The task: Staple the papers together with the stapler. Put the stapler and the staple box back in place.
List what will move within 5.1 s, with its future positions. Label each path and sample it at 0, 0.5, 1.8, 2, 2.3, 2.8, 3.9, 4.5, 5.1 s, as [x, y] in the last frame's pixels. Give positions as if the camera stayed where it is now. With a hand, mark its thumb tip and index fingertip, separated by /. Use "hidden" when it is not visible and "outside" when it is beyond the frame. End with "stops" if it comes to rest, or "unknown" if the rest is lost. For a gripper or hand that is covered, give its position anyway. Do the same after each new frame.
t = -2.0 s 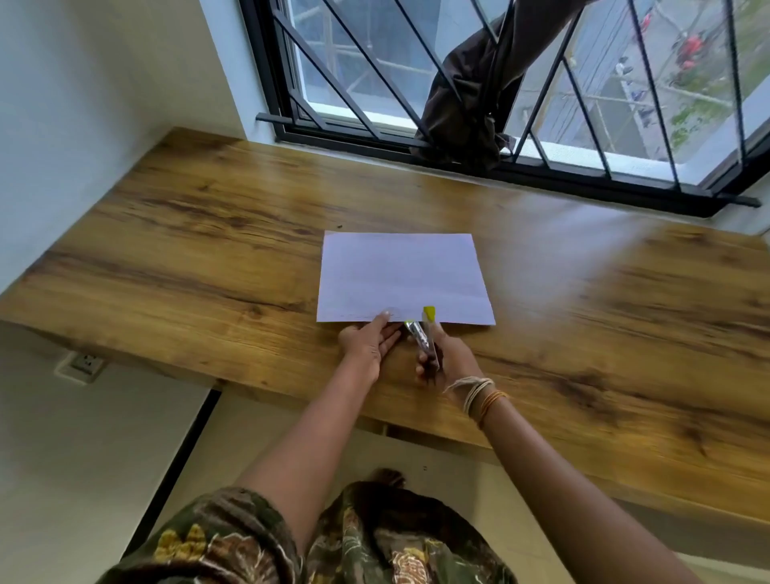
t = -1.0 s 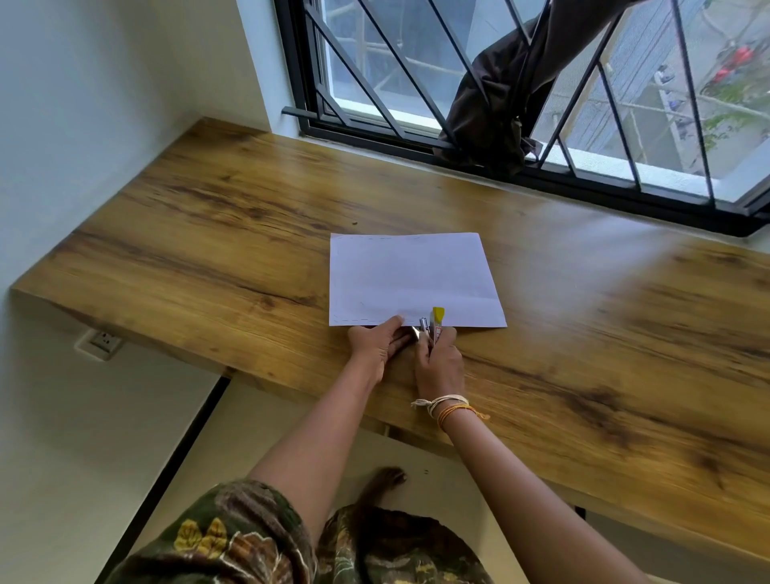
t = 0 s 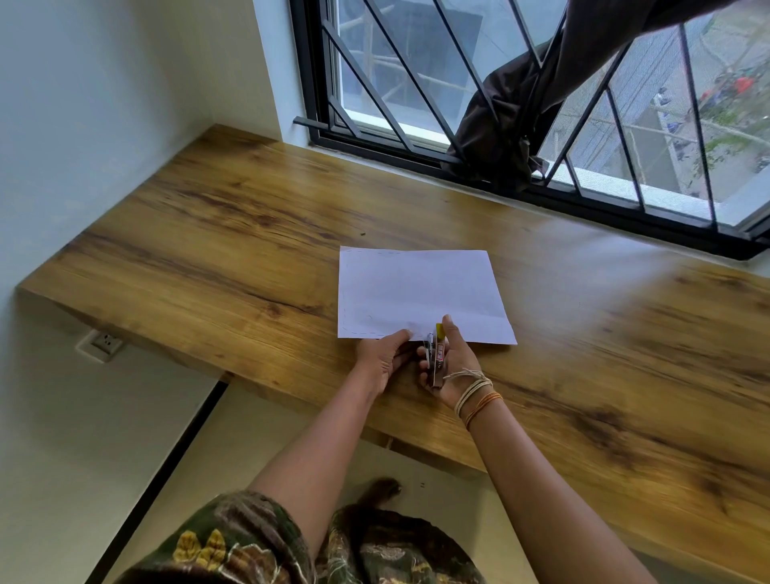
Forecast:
white sheets of paper: [421, 295] [421, 294] [418, 294] [419, 292] [421, 294] [421, 293] [456, 299] stops
silver and yellow stapler: [436, 355] [433, 355] [440, 355] [441, 353] [443, 355] [443, 356] [486, 318] [367, 245] [370, 252]
left hand: [412, 335]/[407, 330] [414, 336]/[411, 336] [414, 335]/[414, 336] [413, 333]/[408, 329] [414, 335]/[407, 326] [415, 336]/[408, 326] [386, 308]/[380, 316] [381, 306]/[370, 311] [383, 307]/[369, 309]
right hand: [444, 315]/[420, 340] [433, 314]/[423, 340] [436, 314]/[425, 336] [432, 312]/[429, 335] [435, 314]/[429, 335] [435, 315]/[428, 333] [465, 298]/[471, 327] [362, 249]/[375, 244] [390, 244]/[392, 250]

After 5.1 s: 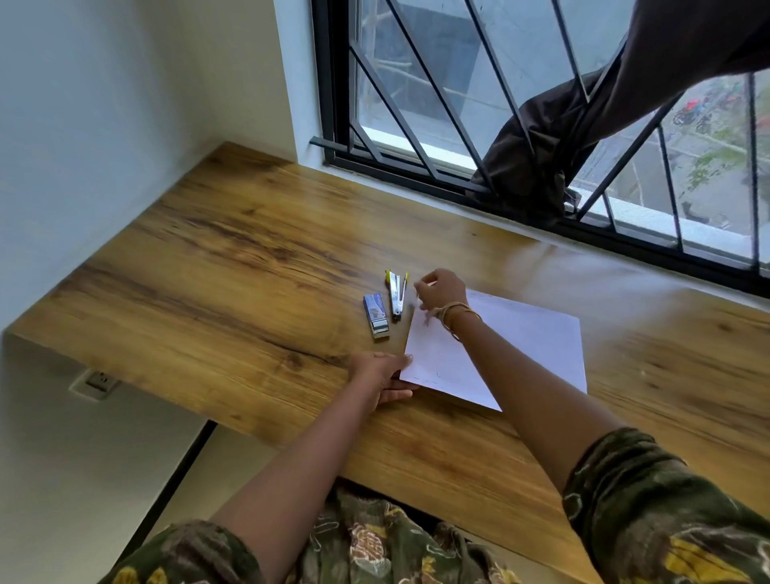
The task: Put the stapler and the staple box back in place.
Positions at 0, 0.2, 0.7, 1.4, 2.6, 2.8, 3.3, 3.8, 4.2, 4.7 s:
white sheets of paper: [499, 349] [498, 347] [499, 347] [503, 342] [500, 341] [510, 330] [524, 330] stops
left hand: [415, 360]/[398, 360] [416, 357]/[403, 360] [415, 352]/[407, 354] [478, 382]/[479, 382] [484, 376]/[484, 377] [494, 369]/[493, 366] [493, 392]/[487, 352] [447, 371]/[440, 351] [362, 332]/[355, 317] [380, 309]/[369, 291]
right hand: [420, 286]/[421, 293] [440, 328]/[441, 326] [493, 411]/[492, 394] [511, 394]/[509, 395] [507, 394]/[510, 396] [521, 384]/[521, 385] [543, 404]/[528, 376] [512, 382]/[500, 358] [430, 340]/[423, 323] [389, 298]/[409, 290]

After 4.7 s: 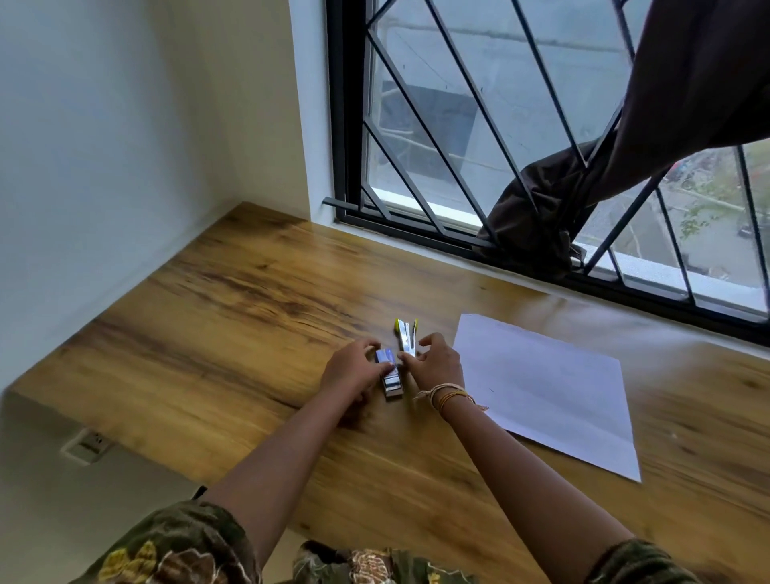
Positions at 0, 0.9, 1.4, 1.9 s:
small blue staple box: [389, 372] [387, 364] [385, 360] [389, 357]
right hand: [401, 354]/[421, 345] [396, 391]/[395, 381] [397, 378]/[393, 374] [397, 372]/[399, 373]

